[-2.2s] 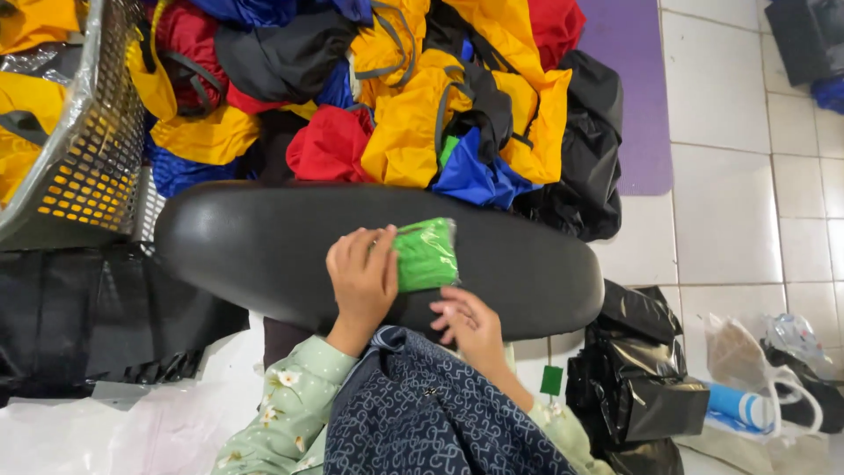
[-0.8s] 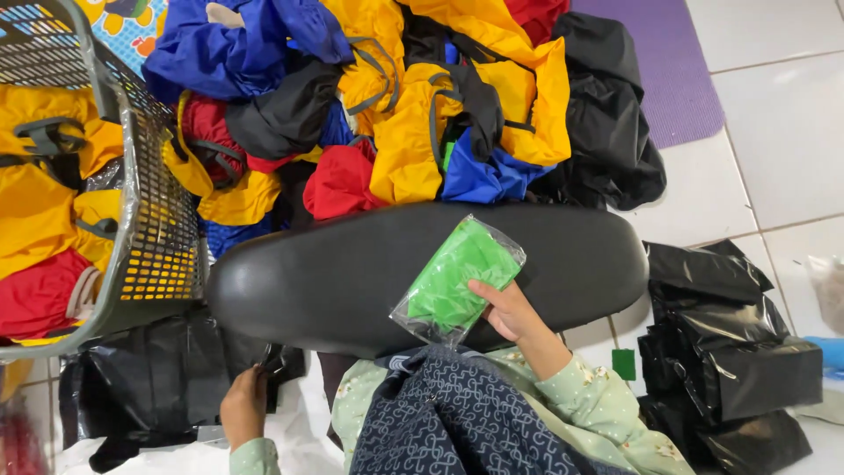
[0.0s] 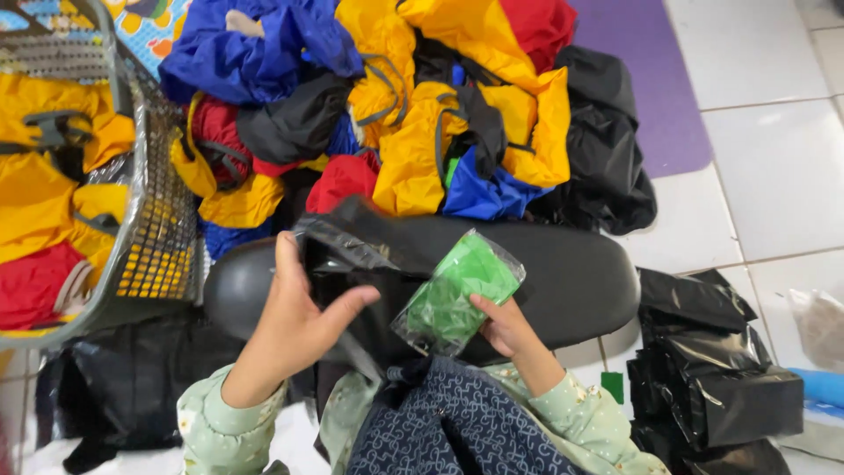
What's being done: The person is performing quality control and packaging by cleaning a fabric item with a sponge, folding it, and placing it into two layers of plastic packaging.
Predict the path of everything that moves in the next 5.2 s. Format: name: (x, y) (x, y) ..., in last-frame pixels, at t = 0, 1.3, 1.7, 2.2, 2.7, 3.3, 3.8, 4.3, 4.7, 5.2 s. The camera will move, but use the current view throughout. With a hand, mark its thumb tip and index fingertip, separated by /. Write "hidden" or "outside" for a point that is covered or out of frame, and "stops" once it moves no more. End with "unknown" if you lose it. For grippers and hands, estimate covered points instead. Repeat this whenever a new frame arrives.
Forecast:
green fabric item in clear plastic: (460, 292) (587, 263) (579, 258) (516, 255) (480, 270) (465, 289) (461, 297) (457, 315) (473, 331) (489, 312)
black plastic mailer bag: (353, 284) (357, 279) (368, 242) (384, 221) (408, 222) (384, 242) (390, 241) (402, 289) (552, 224) (527, 171)
left hand: (372, 291)/(317, 245) (319, 230)/(347, 195) (390, 218)/(394, 188) (431, 276)/(418, 249) (432, 274)/(436, 255) (439, 280)/(430, 257) (449, 289)/(436, 250) (448, 252)/(441, 261) (520, 262)/(514, 282) (457, 378)/(469, 356)
right hand: (472, 292)/(471, 269) (603, 271)/(626, 239) (593, 263)/(616, 235) (513, 259)/(540, 236) (472, 265)/(487, 245) (472, 281)/(491, 238) (458, 281)/(448, 261) (456, 296)/(446, 266) (484, 307)/(481, 277) (488, 330)/(485, 316)

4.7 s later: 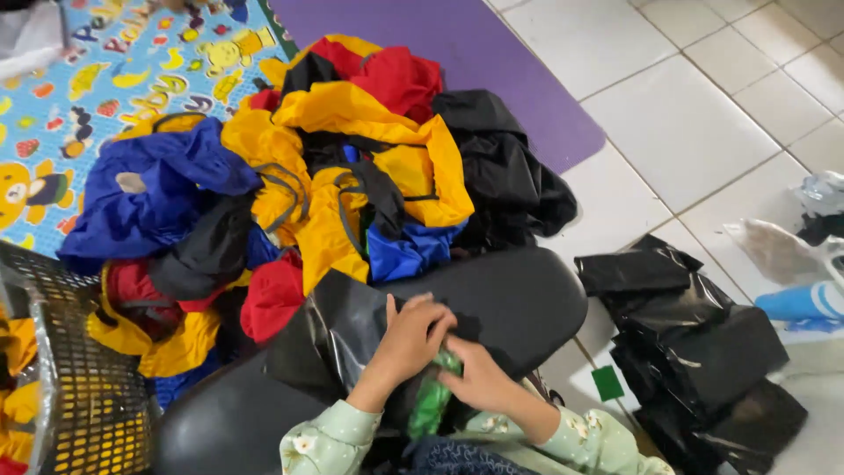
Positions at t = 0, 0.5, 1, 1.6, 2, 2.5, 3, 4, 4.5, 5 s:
green fabric item in clear plastic: (431, 400) (437, 376) (403, 366) (403, 395) (376, 426) hidden hidden hidden hidden hidden
black plastic mailer bag: (350, 340) (367, 337) (347, 328) (350, 340) (354, 353) (338, 360) (341, 384) (327, 363) (370, 394) (377, 407)
left hand: (447, 316)/(451, 336) (435, 454)/(438, 427) (401, 432)/(392, 430) (397, 442)/(355, 429) (401, 454)/(401, 473) (398, 454)/outside outside (248, 413)/(282, 395) (327, 439)/(342, 424) (344, 449)/(352, 440)
right hand: (434, 371)/(423, 341) (444, 395)/(433, 383) (406, 368)/(400, 365) (402, 392)/(393, 398) (384, 414)/(378, 411) (403, 421)/(404, 427) (370, 441)/(358, 437) (426, 353)/(398, 335) (443, 373)/(422, 372) (442, 394)/(425, 396)

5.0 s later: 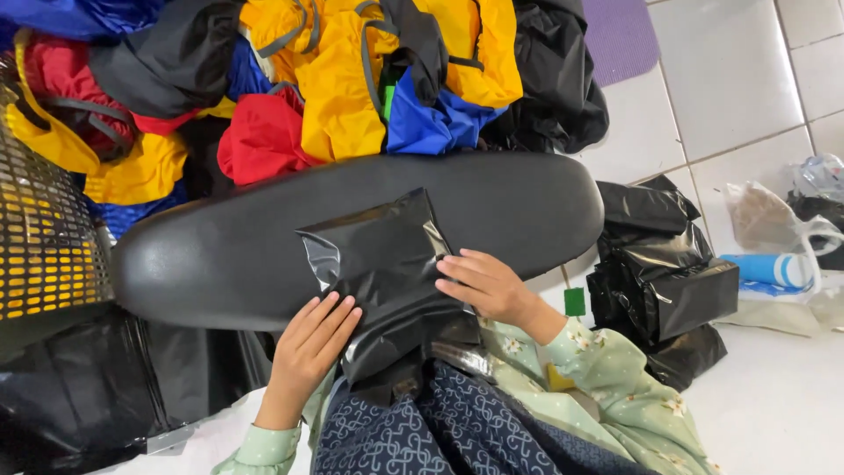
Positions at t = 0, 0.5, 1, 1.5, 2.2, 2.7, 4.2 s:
black plastic mailer bag: (386, 284) (389, 268) (396, 273) (387, 293) (387, 278) (373, 265) (369, 225)
left hand: (344, 317)/(359, 310) (345, 311)/(354, 296) (334, 318)/(355, 307) (350, 314)/(357, 307) (328, 325)/(349, 316) (311, 311)/(293, 310) (366, 245)/(354, 200)
right hand: (456, 284)/(439, 282) (460, 279)/(444, 274) (497, 247)/(467, 254) (464, 275)/(451, 277) (467, 283)/(445, 276) (439, 247)/(451, 266) (387, 217)/(377, 182)

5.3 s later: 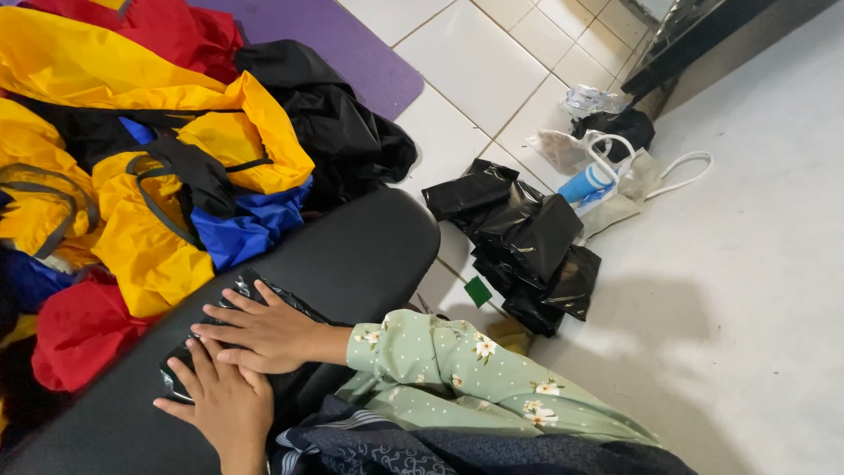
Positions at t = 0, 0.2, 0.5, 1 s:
black plastic mailer bag: (244, 343) (237, 343) (232, 347) (238, 359)
left hand: (232, 359)/(203, 335) (241, 359)/(202, 340) (252, 356)/(202, 338) (217, 391)/(155, 392)
right hand: (221, 354)/(194, 327) (218, 336)/(196, 303) (222, 317)/(201, 285) (247, 294)/(225, 275)

